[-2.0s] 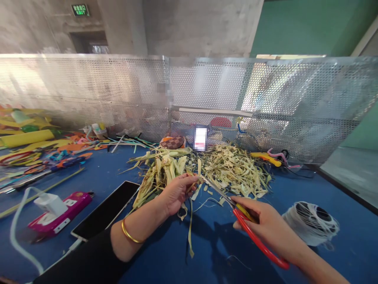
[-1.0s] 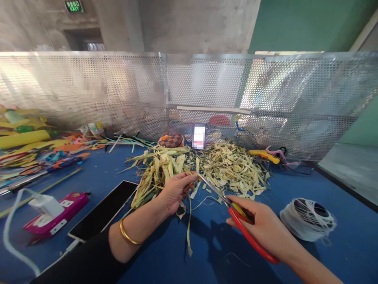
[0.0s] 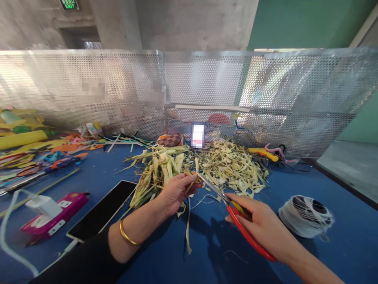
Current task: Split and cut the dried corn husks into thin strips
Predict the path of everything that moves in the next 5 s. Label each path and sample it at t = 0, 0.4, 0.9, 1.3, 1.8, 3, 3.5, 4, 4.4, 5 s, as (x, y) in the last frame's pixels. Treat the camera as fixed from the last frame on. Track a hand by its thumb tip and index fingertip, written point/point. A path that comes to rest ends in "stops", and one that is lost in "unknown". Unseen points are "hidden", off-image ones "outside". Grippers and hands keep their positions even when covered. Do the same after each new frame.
red and yellow handled scissors: (232, 208) (232, 208) (236, 206) (236, 207) (232, 209) (234, 203) (232, 209) (239, 214) (236, 212) (235, 211)
short corn husk strip: (197, 171) (197, 171) (196, 171) (198, 172) (203, 177) (212, 196) (216, 202) (193, 173) (196, 173) (197, 176)
left hand: (198, 176)/(196, 177) (198, 176)/(197, 177) (197, 175)/(195, 175) (199, 178)/(196, 176) (202, 181)/(202, 181) (211, 190)/(206, 189) (220, 200)/(215, 202) (195, 173)/(194, 175) (193, 171)/(191, 174) (198, 175)/(198, 179)
right hand: (226, 215)/(220, 197) (228, 213)/(221, 197) (229, 211)/(223, 195) (227, 213)/(225, 196) (223, 216)/(219, 204) (222, 210)/(222, 194) (218, 218)/(222, 204) (229, 223)/(226, 208) (224, 221)/(225, 213) (224, 219)/(223, 212)

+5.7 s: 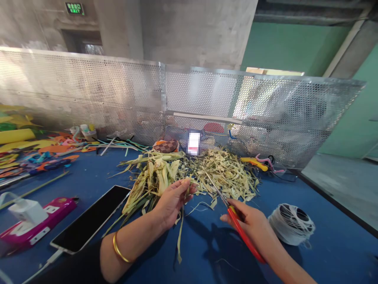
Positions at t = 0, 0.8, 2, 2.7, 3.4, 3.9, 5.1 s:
red and yellow handled scissors: (232, 212) (220, 223) (223, 228) stops
short corn husk strip: (190, 185) (201, 196) hidden hidden hidden hidden hidden
long green corn husk strip: hidden hidden hidden hidden hidden (192, 189) (215, 208)
left hand: (191, 181)/(191, 183) (200, 190)/(197, 193) (184, 181)/(188, 186) (197, 192)/(199, 206) (185, 187)/(187, 185) (184, 192)/(186, 196) (206, 225)/(204, 236)
right hand: (222, 217)/(220, 207) (230, 232)/(219, 207) (212, 170)/(211, 166) (209, 176)/(206, 171) (207, 197)/(203, 197) (207, 211)/(207, 214) (228, 188)/(225, 192)

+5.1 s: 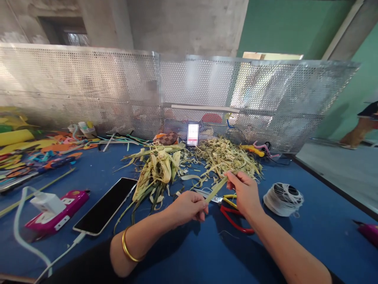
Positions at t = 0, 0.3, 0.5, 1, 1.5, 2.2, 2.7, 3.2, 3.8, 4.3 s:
long green corn husk strip: (216, 190) (215, 188) (218, 196) (216, 197) (218, 195) (183, 161) (196, 169) (197, 170) (199, 168) (203, 173)
pale corn husk strip: hidden hidden hidden hidden hidden hidden (199, 201) (202, 186) (211, 176) (207, 184)
left hand: (209, 205)/(208, 214) (208, 201)/(211, 213) (213, 202)/(210, 219) (210, 206)/(213, 213) (211, 201)/(210, 214) (187, 172)/(190, 177) (199, 175)/(201, 186) (206, 183)/(204, 191) (205, 181)/(201, 192) (210, 185)/(207, 196)
right hand: (227, 172)/(225, 176) (222, 174)/(220, 178) (225, 172)/(227, 181) (222, 173)/(225, 186) (229, 164)/(232, 182) (204, 181)/(205, 186) (208, 181)/(206, 182) (208, 181)/(208, 187) (225, 164)/(225, 173) (206, 177)/(204, 184)

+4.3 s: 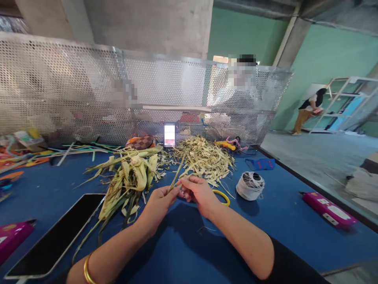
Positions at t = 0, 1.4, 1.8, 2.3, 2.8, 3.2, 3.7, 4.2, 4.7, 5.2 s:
long green corn husk strip: (177, 175) (177, 182) (174, 178) (173, 175) (166, 175) (176, 185) (180, 189) (189, 181) (181, 176) (187, 179)
pale corn husk strip: (181, 185) (189, 185) (187, 182) (188, 182) (188, 193) (178, 203) (185, 192) (191, 179) (183, 174) (189, 177)
left hand: (184, 186)/(183, 198) (185, 194)/(183, 204) (183, 189)/(176, 202) (179, 188)/(171, 201) (175, 186)/(179, 190) (182, 194)/(192, 200) (186, 191)/(184, 207) (183, 188)/(182, 203) (178, 184)/(178, 199) (181, 187)/(183, 200)
right hand: (180, 179)/(179, 186) (201, 162)/(200, 165) (203, 159)/(201, 163) (207, 158)/(203, 164) (201, 161)/(199, 168) (189, 171)/(188, 179) (186, 173)/(186, 179) (191, 172)/(191, 173) (188, 177)/(186, 174) (182, 179)/(183, 183)

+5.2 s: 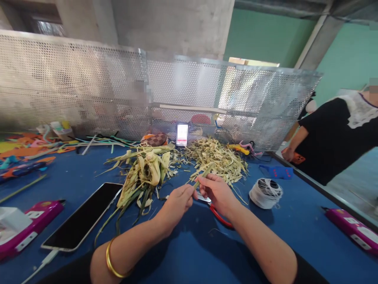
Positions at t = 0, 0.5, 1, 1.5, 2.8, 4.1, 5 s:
long green corn husk strip: (201, 178) (202, 175) (199, 180) (200, 182) (182, 226) hidden hidden
pale corn husk strip: (204, 177) (204, 173) (201, 178) (202, 182) (181, 229) hidden hidden
left hand: (196, 185)/(196, 199) (199, 186)/(195, 197) (197, 187)/(195, 200) (198, 188)/(194, 200) (202, 193)/(201, 203) (148, 189)/(144, 196) (137, 163)/(138, 166)
right hand: (197, 178)/(197, 182) (194, 182)/(192, 186) (193, 181)/(195, 184) (209, 167)/(209, 171) (193, 184)/(194, 193) (191, 195)/(193, 204) (239, 158)/(256, 149)

